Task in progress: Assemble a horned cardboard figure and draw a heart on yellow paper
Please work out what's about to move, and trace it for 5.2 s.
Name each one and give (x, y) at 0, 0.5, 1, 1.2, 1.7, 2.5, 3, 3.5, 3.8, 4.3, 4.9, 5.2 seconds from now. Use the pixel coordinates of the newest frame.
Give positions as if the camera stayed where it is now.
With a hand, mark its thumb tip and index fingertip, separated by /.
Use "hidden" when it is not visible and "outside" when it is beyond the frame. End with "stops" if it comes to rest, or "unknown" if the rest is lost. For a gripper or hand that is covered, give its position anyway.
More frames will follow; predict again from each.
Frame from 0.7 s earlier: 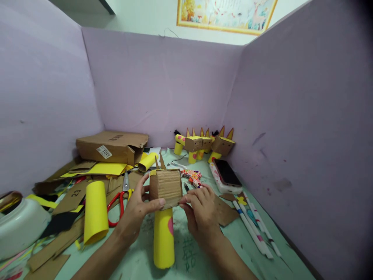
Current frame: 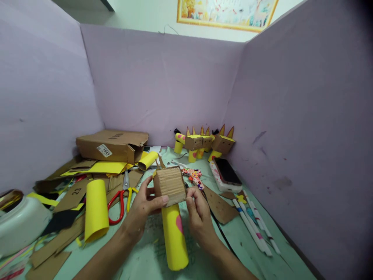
horned cardboard figure with yellow heart tube: (171, 207) (165, 202) (167, 207) (167, 208) (169, 206) (161, 203) (171, 211) (198, 184) (196, 184) (185, 190) stops
left hand: (167, 195)/(157, 176) (160, 189)/(154, 175) (165, 194)/(154, 175) (166, 196)/(155, 175) (165, 195)/(156, 175) (145, 189)/(154, 180) (157, 188)/(169, 184) (174, 209)/(171, 188) (174, 207)/(172, 192) (171, 211)/(168, 205) (171, 212)/(166, 209) (170, 216)/(168, 205)
right hand: (190, 195)/(187, 203) (192, 193)/(188, 194) (187, 200)/(184, 202) (186, 202)/(184, 206) (187, 195)/(185, 203) (188, 189)/(178, 188) (192, 192)/(184, 182) (218, 178)/(216, 167) (214, 180)/(216, 166) (200, 187)/(205, 172) (197, 186)/(202, 173) (197, 185)/(200, 173)

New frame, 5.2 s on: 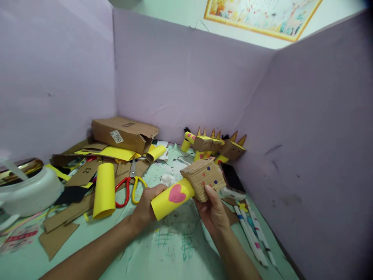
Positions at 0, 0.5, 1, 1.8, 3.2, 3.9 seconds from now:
horned cardboard figure with yellow heart tube: (191, 187) (192, 184) (202, 184) (172, 184) (181, 165) (186, 169)
left hand: (175, 209)/(174, 198) (175, 204)/(176, 194) (177, 213)/(184, 188) (170, 174)/(167, 156) (177, 159)/(176, 145) (185, 166)/(184, 148)
right hand: (206, 185)/(209, 174) (208, 183)/(207, 174) (218, 178)/(213, 170) (195, 174)/(194, 160) (184, 191)/(184, 192) (183, 196)/(183, 191)

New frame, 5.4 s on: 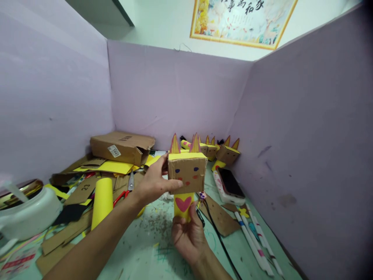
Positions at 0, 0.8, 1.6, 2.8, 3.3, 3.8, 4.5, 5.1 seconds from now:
horned cardboard figure with yellow heart tube: (186, 183) (185, 182) (185, 182) (188, 179) (189, 179) (195, 166) (180, 170) (174, 178)
left hand: (184, 183)/(181, 159) (183, 181)/(182, 159) (183, 181)/(181, 159) (189, 183)/(185, 164) (189, 183)/(185, 165) (189, 182)/(178, 159) (195, 206)/(192, 194) (182, 216)/(181, 203)
right hand: (194, 204)/(182, 202) (193, 202)/(181, 201) (193, 202)/(182, 202) (197, 200)/(184, 199) (198, 200)/(184, 198) (207, 194)/(198, 191) (190, 194)/(182, 194) (203, 166)/(192, 162)

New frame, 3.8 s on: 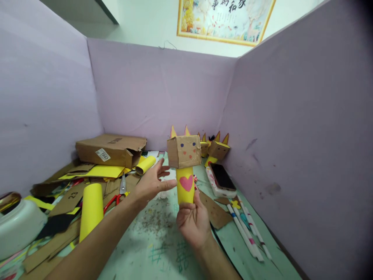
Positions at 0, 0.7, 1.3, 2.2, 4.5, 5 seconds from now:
horned cardboard figure with yellow heart tube: (185, 164) (170, 169) (165, 178) (179, 188) (165, 180) (170, 183)
left hand: (178, 180)/(169, 159) (185, 203)/(183, 192) (173, 215)/(173, 202) (179, 236)/(186, 214) (169, 206)/(173, 197) (176, 215)/(180, 200)
right hand: (197, 190)/(188, 188) (181, 192)/(173, 193) (191, 163)/(182, 160) (191, 184)/(185, 170) (156, 207)/(159, 187) (161, 205)/(163, 190)

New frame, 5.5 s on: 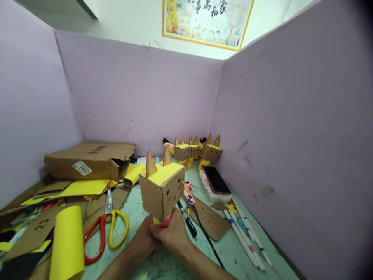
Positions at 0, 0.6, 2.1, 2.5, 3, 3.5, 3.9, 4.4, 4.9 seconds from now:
horned cardboard figure with yellow heart tube: (162, 198) (175, 188) (169, 198) (171, 201) (172, 201) (183, 189) (172, 193) (163, 195) (180, 179)
left hand: (170, 239)/(172, 218) (174, 241)/(173, 219) (164, 187)/(164, 174) (171, 199)/(167, 175) (173, 204)/(167, 177) (166, 202)/(164, 166) (187, 239)/(185, 213) (176, 230)/(173, 213) (163, 208)/(168, 197)
right hand: (154, 226)/(155, 209) (159, 214)/(163, 202) (173, 237)/(157, 217) (174, 250)/(156, 226) (173, 254)/(158, 222) (185, 236)/(166, 211) (189, 238)/(164, 221) (197, 190)/(190, 168) (190, 161)/(188, 154)

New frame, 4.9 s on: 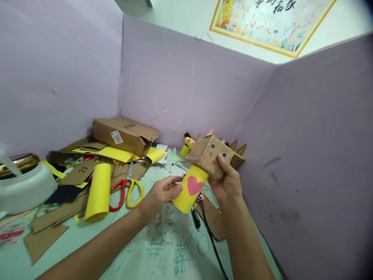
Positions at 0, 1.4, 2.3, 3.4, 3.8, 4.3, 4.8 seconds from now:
horned cardboard figure with yellow heart tube: (203, 168) (193, 167) (184, 159) (180, 151) (184, 153) (188, 154) (189, 154)
floral hot glue gun: (200, 195) (200, 195) (200, 195) (223, 184) (196, 196) (187, 194) (193, 193)
left hand: (184, 187)/(187, 181) (184, 207)/(182, 195) (180, 198)/(176, 189) (178, 191)/(172, 183) (180, 192)/(174, 183) (180, 195)/(176, 184) (181, 195)/(176, 184)
right hand: (218, 155)/(215, 149) (204, 157)/(208, 149) (209, 169)/(207, 170) (208, 191)/(210, 188) (193, 200)/(199, 176) (193, 199)/(195, 175) (196, 197)/(198, 176)

